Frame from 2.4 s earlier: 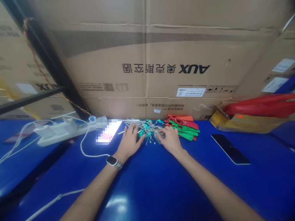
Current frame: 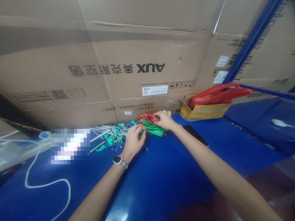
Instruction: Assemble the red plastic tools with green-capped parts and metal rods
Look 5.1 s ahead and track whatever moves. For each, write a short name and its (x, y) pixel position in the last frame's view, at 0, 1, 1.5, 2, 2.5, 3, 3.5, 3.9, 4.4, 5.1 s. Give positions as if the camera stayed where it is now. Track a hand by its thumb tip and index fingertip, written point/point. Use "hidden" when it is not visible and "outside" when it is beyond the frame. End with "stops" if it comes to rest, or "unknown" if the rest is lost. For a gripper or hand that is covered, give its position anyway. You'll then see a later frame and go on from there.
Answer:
red plastic handle shell: (150, 118) (127, 152) (125, 154) (125, 154) (125, 154) (125, 154) (121, 155) stops
red plastic handle shell: (150, 117) (121, 140) (136, 132) (135, 137) (126, 132) (124, 134) (122, 137) stops
long silver metal rod: hidden (88, 142) (88, 142) (88, 142) (88, 142) (88, 142) (84, 145) (82, 145) (79, 147) (59, 173)
thin metal pin: hidden hidden hidden hidden hidden hidden (123, 133) (123, 139) (123, 153) (126, 152)
left hand: (145, 131)/(146, 132) (113, 146)/(114, 149) (111, 151)/(111, 153) (116, 143)/(117, 146) (121, 161)/(121, 155) (116, 152)/(117, 152) (113, 134)/(117, 130) (103, 138)/(110, 132) (102, 155)/(106, 154) (109, 158)/(109, 152)
right hand: (154, 122)/(152, 117) (129, 139)/(124, 139) (139, 128)/(138, 123) (141, 132)/(142, 129) (129, 139)/(131, 139) (127, 135)/(130, 134) (123, 134)/(126, 133) (125, 142)/(127, 139) (121, 156)/(121, 156) (123, 155)/(120, 154)

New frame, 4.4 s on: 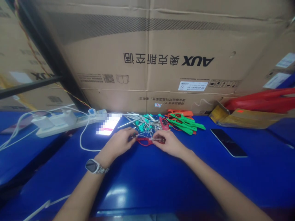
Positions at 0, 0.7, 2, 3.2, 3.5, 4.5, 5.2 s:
long silver metal rod: (128, 124) (115, 141) stops
left hand: (137, 137)/(139, 137) (143, 141)/(143, 136) (147, 145)/(146, 146) (154, 143)/(156, 138) (153, 142)/(154, 140) (149, 142)/(149, 134) (143, 135)/(142, 135)
right hand: (154, 141)/(153, 141) (155, 141)/(151, 140) (161, 140)/(156, 138) (159, 143)/(153, 142) (160, 144)/(154, 136) (158, 147)/(153, 138) (158, 133)/(159, 134)

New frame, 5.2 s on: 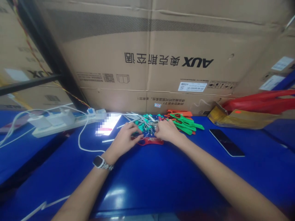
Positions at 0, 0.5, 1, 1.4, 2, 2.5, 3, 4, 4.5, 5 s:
thin metal wire piece: hidden (157, 131) (146, 138) (149, 139) (150, 138) (153, 139) (151, 139) hidden hidden hidden
left hand: (143, 135)/(142, 136) (141, 131)/(144, 127) (129, 137)/(136, 134) (142, 139)/(143, 138) (142, 138)/(143, 140) (143, 139)/(144, 141) (143, 137)/(145, 139) (142, 138)/(145, 135) (148, 138)/(147, 140) (146, 142)/(147, 143)
right hand: (157, 133)/(159, 135) (160, 137)/(159, 136) (159, 138)/(157, 138) (158, 138)/(156, 138) (159, 138)/(159, 138) (159, 130)/(158, 130) (156, 134)/(155, 134) (151, 139)/(149, 140) (150, 141)/(149, 140) (150, 143)/(150, 143)

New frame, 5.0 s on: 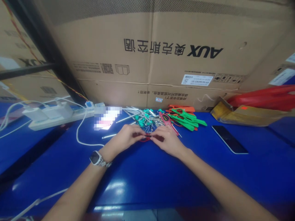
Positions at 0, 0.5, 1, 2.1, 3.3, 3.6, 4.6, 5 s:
red plastic handle shell: (147, 138) (147, 138) (147, 138) (147, 138) (147, 138) (147, 138) (154, 136) (146, 138)
small green plastic cap: hidden hidden hidden (145, 125) (150, 130) (150, 131) (144, 137) (144, 134)
left hand: (146, 137)/(147, 138) (135, 125)/(136, 125) (134, 121)/(135, 121) (144, 124)/(145, 124) (152, 128)/(148, 127) (152, 129)/(148, 128) (150, 141)/(151, 141) (151, 138)/(151, 139)
right hand: (151, 138)/(150, 138) (153, 133)/(153, 133) (153, 135)/(152, 135) (156, 130)/(154, 130) (154, 133)/(153, 133) (154, 133)/(155, 133) (154, 135)/(154, 135) (154, 129)/(152, 127)

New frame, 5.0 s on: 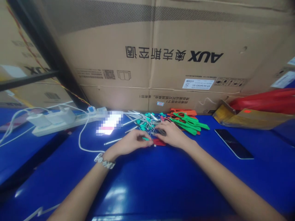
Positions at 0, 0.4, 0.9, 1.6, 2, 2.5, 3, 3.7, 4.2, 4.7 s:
red plastic handle shell: (156, 142) (156, 142) (156, 142) (156, 142) (156, 142) (156, 142) (143, 146) (146, 146) (148, 145) (149, 144)
small green plastic cap: (146, 139) (149, 133) (149, 133) (151, 135) (150, 133) (149, 138) (145, 139) (144, 139) (144, 140) (140, 137)
left hand: (154, 144)/(153, 144) (152, 134)/(150, 135) (151, 130)/(150, 132) (150, 132)/(152, 133) (147, 131)/(151, 130) (134, 135)/(139, 135) (147, 144)/(146, 138) (142, 141)/(146, 138) (147, 144)/(149, 142) (143, 141)/(144, 142)
right hand: (156, 134)/(154, 131) (154, 137)/(152, 136) (155, 136)/(153, 136) (154, 139)/(151, 132) (152, 137)/(151, 136) (150, 142)/(148, 140) (146, 143)/(146, 142) (150, 143)/(144, 138) (150, 144)/(147, 141) (153, 144)/(152, 144)

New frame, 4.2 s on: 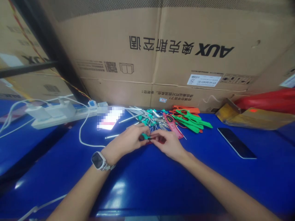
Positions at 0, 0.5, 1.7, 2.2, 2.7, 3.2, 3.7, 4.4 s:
red plastic handle shell: (151, 141) (152, 141) (151, 141) (152, 140) (151, 140) (152, 140) (152, 142) (146, 143)
small green plastic cap: (146, 136) (141, 134) (141, 138) (141, 139) (140, 139) (140, 139) stops
left hand: (149, 141)/(150, 138) (144, 137)/(145, 138) (143, 141)/(145, 141) (142, 143)/(144, 142) (143, 143)/(144, 142) (143, 143)/(143, 142) (143, 143)/(143, 142) (143, 142)/(142, 140)
right hand: (152, 141)/(149, 137) (154, 141)/(154, 141) (156, 144)/(152, 144) (157, 144)/(150, 144) (155, 145)/(148, 143) (155, 146)/(152, 145) (155, 147)/(148, 142) (151, 143)/(150, 144)

